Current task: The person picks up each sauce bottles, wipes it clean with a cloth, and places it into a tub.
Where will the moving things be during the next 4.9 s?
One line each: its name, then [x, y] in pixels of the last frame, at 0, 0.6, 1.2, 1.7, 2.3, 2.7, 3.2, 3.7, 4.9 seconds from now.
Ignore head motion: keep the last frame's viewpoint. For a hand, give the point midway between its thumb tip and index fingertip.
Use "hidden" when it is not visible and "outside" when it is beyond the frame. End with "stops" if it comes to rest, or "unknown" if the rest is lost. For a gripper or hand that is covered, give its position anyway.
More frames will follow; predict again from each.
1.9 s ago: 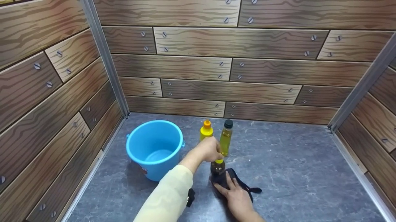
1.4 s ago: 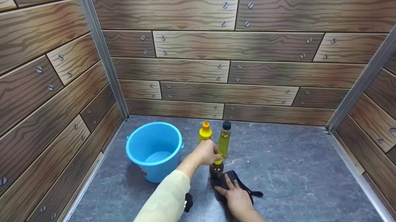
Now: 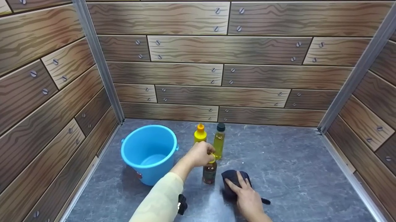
black cloth: [236, 182] [226, 178] [218, 169] [216, 168] [216, 170] [215, 170] [217, 173] [221, 179] [224, 183]
right hand: [237, 188] [228, 185] [221, 178] [218, 176] [219, 177] [218, 178] [218, 182] [218, 187] [222, 191]

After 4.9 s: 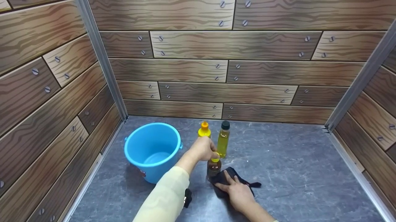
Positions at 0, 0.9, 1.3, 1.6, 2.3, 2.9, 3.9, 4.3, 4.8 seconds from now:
brown sauce bottle with yellow cap: [214, 168] [214, 170] [214, 170] [214, 170] [218, 171] [215, 156] [173, 123] [158, 128] [157, 141]
black cloth: [228, 181] [238, 181] [242, 180] stops
left hand: [223, 158] [224, 157] [224, 157] [223, 157] [227, 155] [220, 138] [170, 104] [155, 110] [158, 124]
right hand: [227, 190] [238, 186] [241, 185] stops

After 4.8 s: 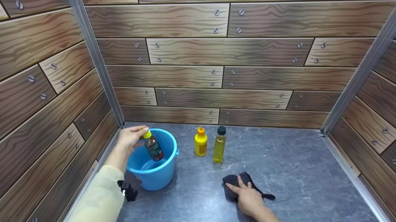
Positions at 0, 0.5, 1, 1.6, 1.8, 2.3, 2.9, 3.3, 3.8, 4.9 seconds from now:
brown sauce bottle with yellow cap: [153, 147] [153, 155] stops
left hand: [155, 130] [157, 137] [159, 141] [161, 136] [160, 129] [177, 112] [216, 119] [226, 127] [228, 130] [228, 135]

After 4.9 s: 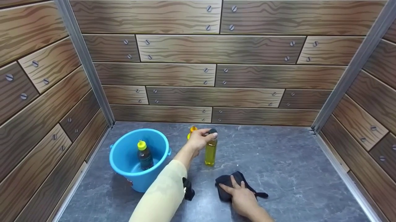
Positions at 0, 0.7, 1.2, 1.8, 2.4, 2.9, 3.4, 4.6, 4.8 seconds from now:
yellow oil bottle with dark cap: [211, 149] [203, 158] [200, 164] [200, 166] [200, 166] [200, 167] [200, 167] [200, 162] [200, 162]
black cloth: [232, 185] [232, 185] [232, 185] [232, 185] [232, 185] [227, 179] [214, 173] [207, 172] [207, 173]
left hand: [221, 134] [212, 143] [208, 148] [209, 151] stops
right hand: [231, 192] [232, 191] [232, 191] [231, 192] [232, 191] [228, 185] [214, 181] [208, 179] [208, 179]

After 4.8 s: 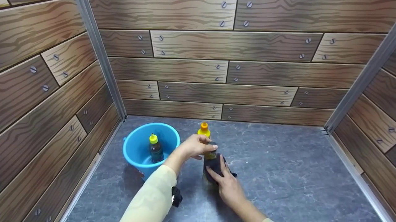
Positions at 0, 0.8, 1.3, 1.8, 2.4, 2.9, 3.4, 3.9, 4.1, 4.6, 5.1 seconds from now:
black cloth: [217, 168] [215, 172] [217, 176] [220, 180] [223, 182] [229, 182] [233, 172] [226, 168] [222, 167] [218, 165] [218, 163]
right hand: [217, 175] [217, 177] [218, 182] [219, 187] [220, 187] [227, 186] [234, 178] [227, 174] [223, 174] [219, 171] [218, 170]

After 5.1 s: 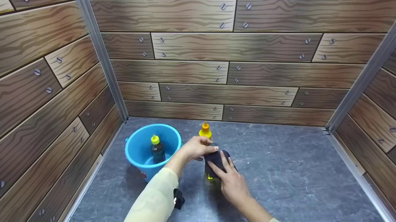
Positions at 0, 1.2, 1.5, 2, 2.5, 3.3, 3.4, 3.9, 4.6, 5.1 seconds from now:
black cloth: [219, 163] [216, 169] [215, 169] [216, 171] [217, 173] [224, 182] [226, 182] [238, 181] [240, 180] [239, 177]
right hand: [219, 170] [218, 176] [218, 177] [218, 178] [218, 180] [222, 188] [224, 188] [240, 187] [243, 187] [241, 184]

